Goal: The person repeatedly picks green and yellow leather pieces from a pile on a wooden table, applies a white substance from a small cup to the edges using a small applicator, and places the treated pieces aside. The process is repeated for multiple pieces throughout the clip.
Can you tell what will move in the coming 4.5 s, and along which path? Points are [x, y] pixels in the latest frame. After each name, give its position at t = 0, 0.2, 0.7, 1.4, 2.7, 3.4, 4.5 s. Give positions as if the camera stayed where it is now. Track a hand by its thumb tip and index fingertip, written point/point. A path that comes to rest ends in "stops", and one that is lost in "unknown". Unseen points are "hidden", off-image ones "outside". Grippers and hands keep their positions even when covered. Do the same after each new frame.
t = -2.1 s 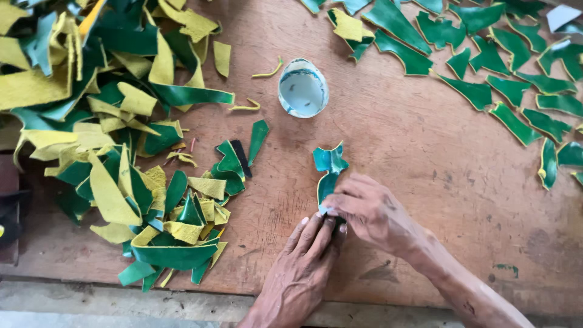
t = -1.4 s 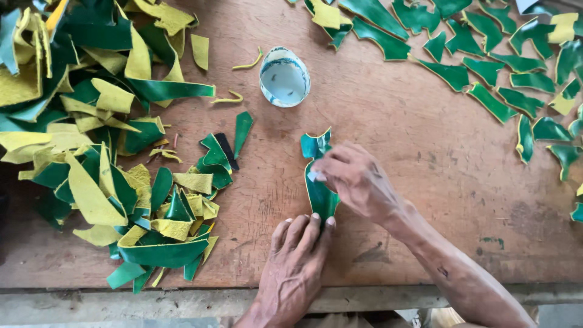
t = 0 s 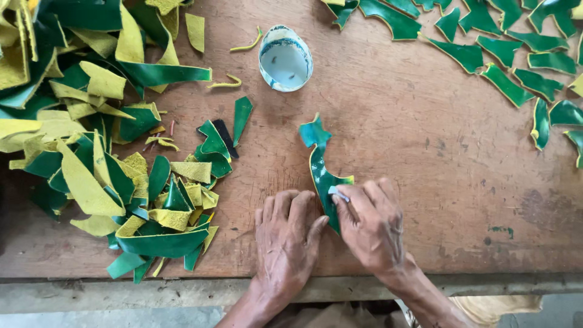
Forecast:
small pale blue applicator: [335, 191] [343, 172] [340, 163] [329, 223] [352, 134] [289, 165] [333, 173]
irregular notched green leather piece: [323, 179] [325, 178] [324, 175] [330, 173] [313, 158] [306, 174] [342, 166]
left hand: [324, 220]/[310, 192] [325, 219]/[307, 186] [324, 219]/[312, 183] [306, 216]/[308, 193] [326, 230]/[339, 208] [333, 229]/[314, 182] [334, 216]/[321, 183]
right hand: [338, 194]/[339, 184] [345, 180]/[347, 170] [345, 175]/[341, 166] [342, 229]/[333, 218] [355, 140]/[355, 126] [296, 167]/[292, 159] [339, 182]/[342, 176]

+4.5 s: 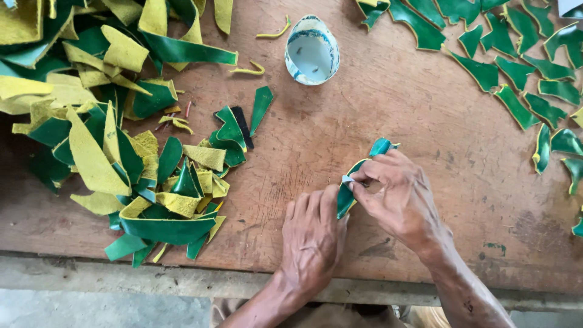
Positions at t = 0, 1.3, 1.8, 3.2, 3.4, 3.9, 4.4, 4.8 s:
small pale blue applicator: [347, 179] [423, 127] [426, 156] [410, 168] [410, 168] [459, 198] [507, 256] [515, 266]
irregular notched green leather piece: [357, 173] [369, 171] [381, 170] [405, 179] [413, 181] [474, 185] [517, 198] [532, 179]
left hand: [344, 222]/[335, 189] [353, 210]/[345, 189] [366, 188]/[352, 151] [387, 190]/[403, 171] [382, 199]/[396, 172] [435, 190]/[460, 175] [513, 233]/[536, 230] [528, 212]/[553, 212]
right hand: [353, 189]/[356, 183] [424, 128]/[429, 126] [428, 162]/[430, 153] [416, 169]/[408, 165] [414, 171]/[407, 165] [462, 201]/[459, 195] [509, 262]/[509, 253] [517, 272]/[517, 264]

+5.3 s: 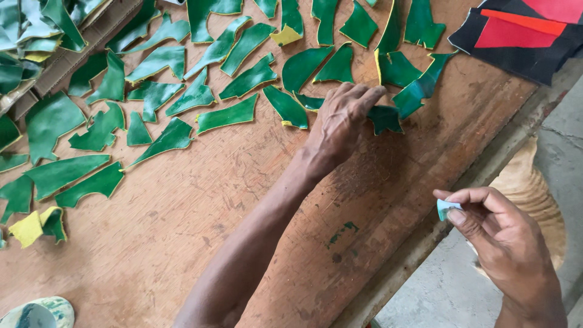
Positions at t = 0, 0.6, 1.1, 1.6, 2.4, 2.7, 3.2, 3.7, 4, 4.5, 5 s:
small pale blue applicator: [447, 210] [440, 212] [341, 243] outside outside [170, 296] [215, 250] [190, 266] [141, 282] [118, 257] [115, 259]
irregular notched green leather piece: [372, 113] [325, 102] [321, 147] stops
long green leather strip with yellow back: outside outside outside outside outside outside [167, 300] [180, 327] [190, 325] [160, 297] [154, 307]
left hand: [358, 118]/[383, 88] [357, 117]/[376, 82] [263, 251]/[266, 233] outside outside outside [169, 311]/[157, 293] [182, 295]/[147, 266] [188, 240]/[135, 217] outside/[188, 288] outside/[153, 317]
right hand: [455, 214]/[451, 202] [451, 220]/[446, 206] [348, 247]/[347, 235] outside outside [179, 300]/[171, 292] [221, 255]/[224, 246] [197, 270]/[186, 256] [144, 285]/[138, 271] [123, 254]/[117, 247] [117, 256]/[111, 251]

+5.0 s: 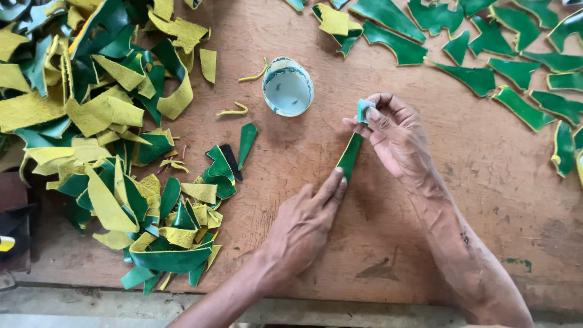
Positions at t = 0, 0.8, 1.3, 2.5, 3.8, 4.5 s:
small pale blue applicator: [364, 110] [359, 136] [344, 157] [354, 165] [330, 205] [291, 257]
long green leather strip with yellow back: [344, 169] [346, 166] [346, 174] [347, 178] [325, 211] [327, 203]
left hand: [315, 216]/[338, 174] [323, 218]/[339, 180] [328, 220]/[337, 184] [319, 223]/[339, 183] [293, 287]/[287, 278] [268, 272]/[265, 260]
right hand: [373, 111]/[371, 103] [359, 144]/[358, 138] [348, 148]/[344, 139] [362, 164]/[359, 157] [329, 214]/[327, 206] [303, 266]/[294, 258]

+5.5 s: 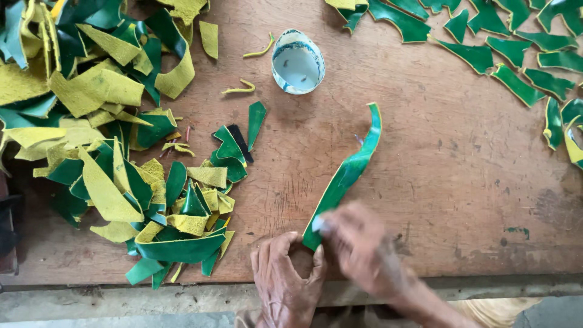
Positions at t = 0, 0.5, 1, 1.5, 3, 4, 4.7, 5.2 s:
small pale blue applicator: [319, 223] [374, 133] [327, 217] [363, 129] [367, 151] [444, 79] [377, 122] [328, 203]
long green leather strip with yellow back: [344, 178] [348, 171] [351, 173] [347, 169] [353, 169] [360, 164] [358, 164] [353, 172]
left hand: [321, 249]/[294, 234] [320, 248]/[292, 235] [321, 245]/[294, 238] [319, 246]/[293, 240] [354, 196]/[343, 173] [356, 193]/[345, 173] [357, 193]/[346, 171] [284, 204]/[288, 184]
right hand: [327, 225]/[323, 215] [374, 134]/[374, 128] [342, 220]/[331, 208] [366, 133]/[365, 122] [365, 163]/[362, 153] [438, 84]/[442, 78] [379, 124]/[377, 114] [343, 213]/[332, 197]

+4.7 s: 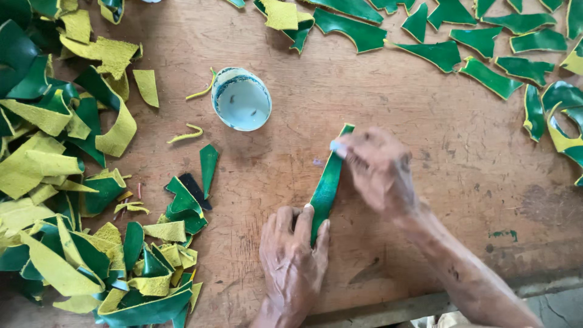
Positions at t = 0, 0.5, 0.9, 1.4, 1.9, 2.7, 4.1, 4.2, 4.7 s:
small pale blue applicator: [338, 148] [294, 243] [313, 246] outside [380, 289] [485, 259] [435, 252] [423, 248] [355, 244]
long green leather strip with yellow back: [325, 193] [319, 205] [311, 215] [311, 215] [340, 192] [451, 108] [454, 73] stops
left hand: [325, 226]/[311, 205] [246, 252]/[247, 231] [226, 286]/[226, 266] [253, 274]/[243, 248] [345, 211]/[340, 162] [451, 112]/[495, 89] [367, 217]/[371, 194] [354, 216]/[359, 207] [224, 200]/[193, 179]
right hand: [341, 150]/[337, 140] [312, 251]/[296, 238] [320, 253]/[311, 244] outside [382, 292]/[389, 282] [475, 258]/[500, 251] [432, 257]/[448, 239] [426, 253]/[440, 235] [360, 248]/[364, 234]

